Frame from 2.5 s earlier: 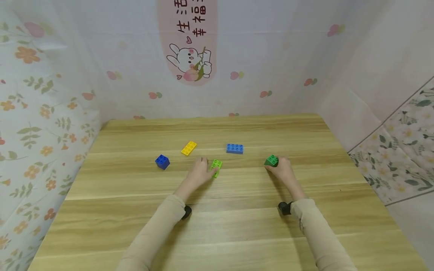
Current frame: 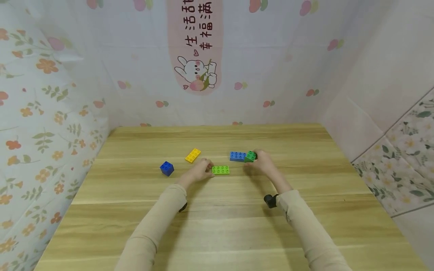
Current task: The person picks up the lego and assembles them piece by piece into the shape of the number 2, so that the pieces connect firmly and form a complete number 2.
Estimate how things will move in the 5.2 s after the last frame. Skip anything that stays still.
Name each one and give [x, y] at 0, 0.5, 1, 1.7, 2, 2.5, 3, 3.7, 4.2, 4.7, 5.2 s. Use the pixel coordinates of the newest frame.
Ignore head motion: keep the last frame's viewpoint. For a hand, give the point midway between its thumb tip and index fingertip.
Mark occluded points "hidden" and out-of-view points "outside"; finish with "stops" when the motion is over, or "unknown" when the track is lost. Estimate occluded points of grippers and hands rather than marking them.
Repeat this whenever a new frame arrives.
green square lego brick: [250, 157] [241, 157] [229, 160] [219, 164] [218, 164] [217, 166] stops
right hand: [251, 159] [242, 159] [229, 162] [220, 167] [219, 169] [218, 170] [217, 172] [219, 172] [232, 165] [245, 157] [241, 157]

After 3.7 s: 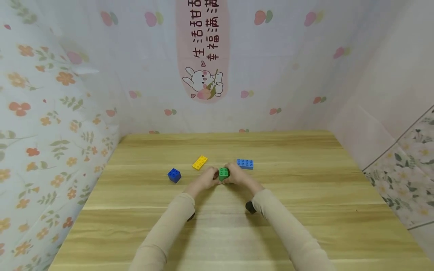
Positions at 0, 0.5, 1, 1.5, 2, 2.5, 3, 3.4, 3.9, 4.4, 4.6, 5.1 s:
light blue rectangular lego brick: [245, 164] [245, 164] [245, 164] [244, 165] [244, 163] [245, 162] [242, 161] [236, 162] [232, 165] [228, 168] stops
right hand: [225, 178] [238, 172] [251, 164] [248, 164] [248, 165] [249, 164] [246, 163] [240, 165] [236, 167] [232, 170] stops

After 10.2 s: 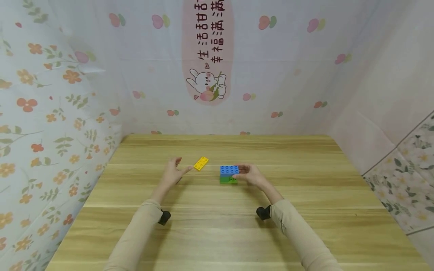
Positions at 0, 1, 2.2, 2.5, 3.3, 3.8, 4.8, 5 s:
dark blue square lego brick: hidden [176, 175] [175, 174] [178, 169] [195, 160] [205, 158] [222, 156] [225, 156]
left hand: [188, 163] [178, 177] [176, 177] [180, 173] [197, 163] [207, 160] [225, 159] [228, 160]

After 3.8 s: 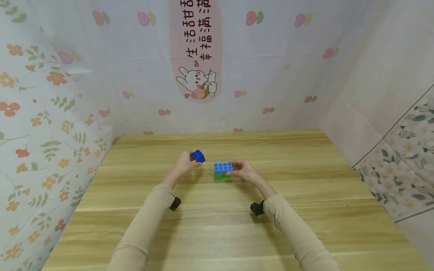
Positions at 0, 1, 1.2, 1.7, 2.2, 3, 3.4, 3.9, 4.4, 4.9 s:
dark blue square lego brick: [197, 157] [215, 154] [217, 154] [222, 155] [225, 158] [227, 161] [227, 161] stops
left hand: [200, 159] [218, 157] [221, 158] [226, 160] [229, 162] [230, 165] [230, 165] [230, 165] [229, 166] [221, 169]

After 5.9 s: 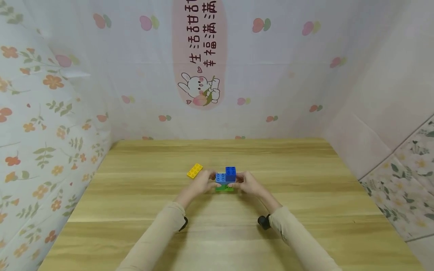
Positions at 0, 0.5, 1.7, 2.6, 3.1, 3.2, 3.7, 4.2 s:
left hand: [222, 181] [222, 181] [220, 179] [196, 171] [197, 173] stops

